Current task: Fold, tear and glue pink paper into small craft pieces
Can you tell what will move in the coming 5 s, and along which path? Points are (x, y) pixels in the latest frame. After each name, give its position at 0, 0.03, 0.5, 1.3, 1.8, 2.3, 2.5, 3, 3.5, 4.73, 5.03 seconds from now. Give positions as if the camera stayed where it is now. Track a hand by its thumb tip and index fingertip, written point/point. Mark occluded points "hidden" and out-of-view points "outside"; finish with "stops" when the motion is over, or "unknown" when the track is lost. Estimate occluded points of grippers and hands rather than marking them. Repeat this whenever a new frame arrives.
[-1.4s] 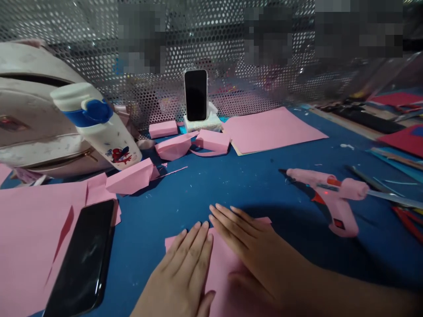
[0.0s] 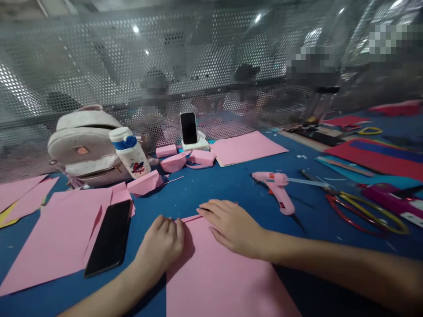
pink paper sheet with folded edge: (217, 275) (217, 275) (183, 261) (173, 240) stops
left hand: (173, 225)/(180, 221) (172, 224)/(179, 222) (178, 199)/(182, 205) (198, 242)/(213, 232) (196, 254)/(214, 242) (188, 247)/(210, 226) (189, 238)/(210, 220) (183, 243)/(211, 233) (194, 267)/(217, 255) unknown
right hand: (210, 227)/(197, 211) (211, 225)/(199, 212) (212, 240)/(214, 231) (211, 225)/(205, 225) (213, 215)/(200, 210) (211, 210)/(196, 204) (212, 211)/(197, 204) (211, 212)/(196, 204) (211, 213)/(196, 203) (212, 215)/(198, 208) (212, 220)/(199, 216)

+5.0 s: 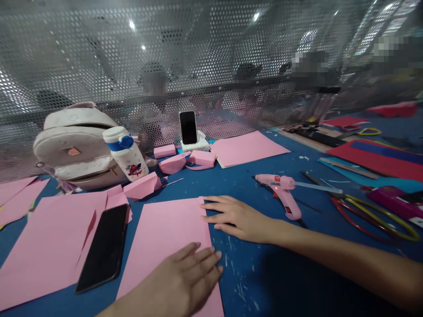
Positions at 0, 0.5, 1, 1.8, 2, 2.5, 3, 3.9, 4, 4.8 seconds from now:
pink paper sheet with folded edge: (171, 249) (172, 248) (170, 247) (169, 248) (169, 250) (168, 250) (171, 250) (190, 212) (192, 212) (194, 210)
left hand: (205, 287)/(225, 269) (185, 259)/(211, 240) (200, 276)/(211, 254) (209, 287)/(218, 269) (213, 297)/(221, 278) (200, 287)/(220, 265) (194, 280)/(222, 265) (190, 248)/(187, 242) (190, 243)/(186, 242) (176, 235)/(174, 240)
right hand: (215, 226)/(201, 222) (218, 231)/(213, 234) (215, 230)/(207, 231) (210, 211)/(198, 206) (209, 210)/(197, 203) (213, 208)/(199, 200) (212, 215)/(199, 210) (215, 232)/(221, 235) (214, 235)/(221, 239) (214, 232)/(221, 234)

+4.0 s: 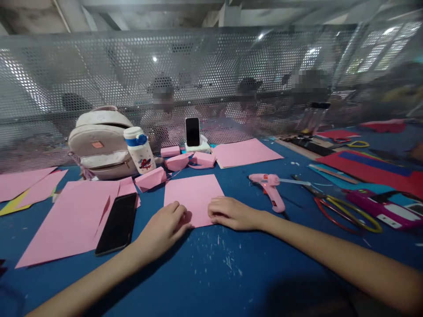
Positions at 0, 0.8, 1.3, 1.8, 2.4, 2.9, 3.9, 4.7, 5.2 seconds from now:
left hand: (190, 223)/(187, 223) (178, 219)/(176, 224) (185, 229)/(204, 222) (151, 229)/(181, 229) (144, 244)/(179, 227) (184, 241)/(214, 229) (209, 230)/(237, 223) (178, 234)/(195, 232) (141, 234)/(163, 236)
right hand: (211, 218)/(216, 222) (211, 217)/(217, 220) (211, 216)/(216, 220) (212, 217)/(217, 220) (212, 217)/(217, 221) (211, 219)/(216, 221) (212, 206)/(210, 210) (214, 211)/(211, 215) (214, 210)/(211, 216)

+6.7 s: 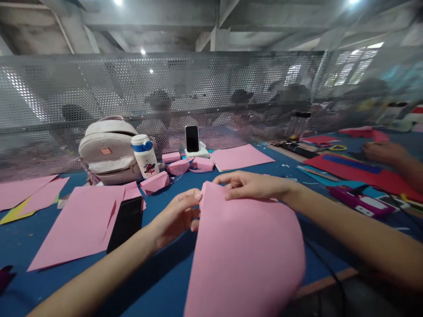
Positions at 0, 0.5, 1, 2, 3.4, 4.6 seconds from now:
pink paper sheet with folded edge: (243, 251) (242, 253) (235, 233) (237, 230) (235, 234) (234, 234)
left hand: (206, 195)/(202, 203) (210, 213)/(200, 212) (211, 215)/(204, 222) (213, 231)/(209, 264) (197, 206)/(194, 215) (197, 206)/(192, 217)
right hand: (222, 198)/(213, 196) (200, 202)/(206, 207) (198, 195)/(202, 202) (199, 199)/(203, 205) (197, 205)/(199, 212) (195, 205)/(200, 211)

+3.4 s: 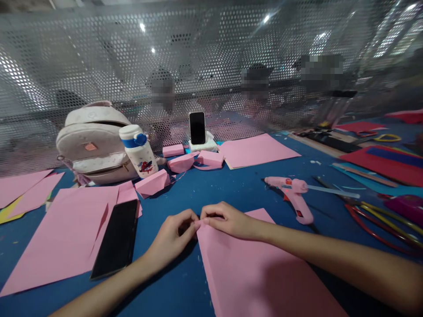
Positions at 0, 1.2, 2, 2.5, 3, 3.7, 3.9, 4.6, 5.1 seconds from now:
pink paper sheet with folded edge: (254, 269) (254, 270) (237, 269) (214, 247) (187, 236) (175, 312) (178, 314) (180, 313) (187, 300)
left hand: (202, 221)/(199, 232) (202, 223)/(196, 235) (210, 239)/(205, 238) (175, 207)/(170, 209) (161, 190)/(164, 181) (202, 263)/(184, 261) (207, 264)/(183, 266) (205, 239)/(188, 255) (206, 236)/(199, 258)
right hand: (202, 220)/(205, 229) (200, 221)/(205, 228) (207, 200)/(212, 208) (221, 182)/(224, 188) (221, 192)/(217, 191) (200, 253)/(194, 236) (201, 254)/(203, 245) (201, 238)/(208, 245) (201, 236)/(209, 245)

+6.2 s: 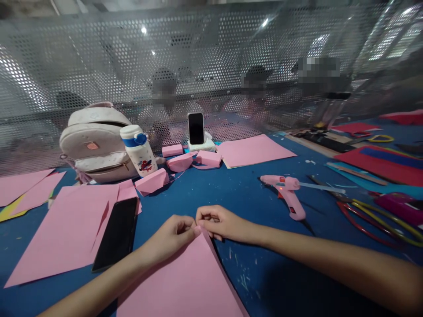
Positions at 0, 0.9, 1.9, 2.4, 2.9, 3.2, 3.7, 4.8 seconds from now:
pink paper sheet with folded edge: (182, 282) (186, 286) (187, 281) (187, 279) (186, 279) (187, 278) (187, 276) (182, 264)
left hand: (204, 226)/(188, 237) (202, 227)/(188, 241) (201, 225)/(191, 238) (200, 226)/(191, 236) (200, 228)/(186, 236) (200, 226)/(187, 235) (198, 225)/(188, 232) (197, 232)/(195, 237)

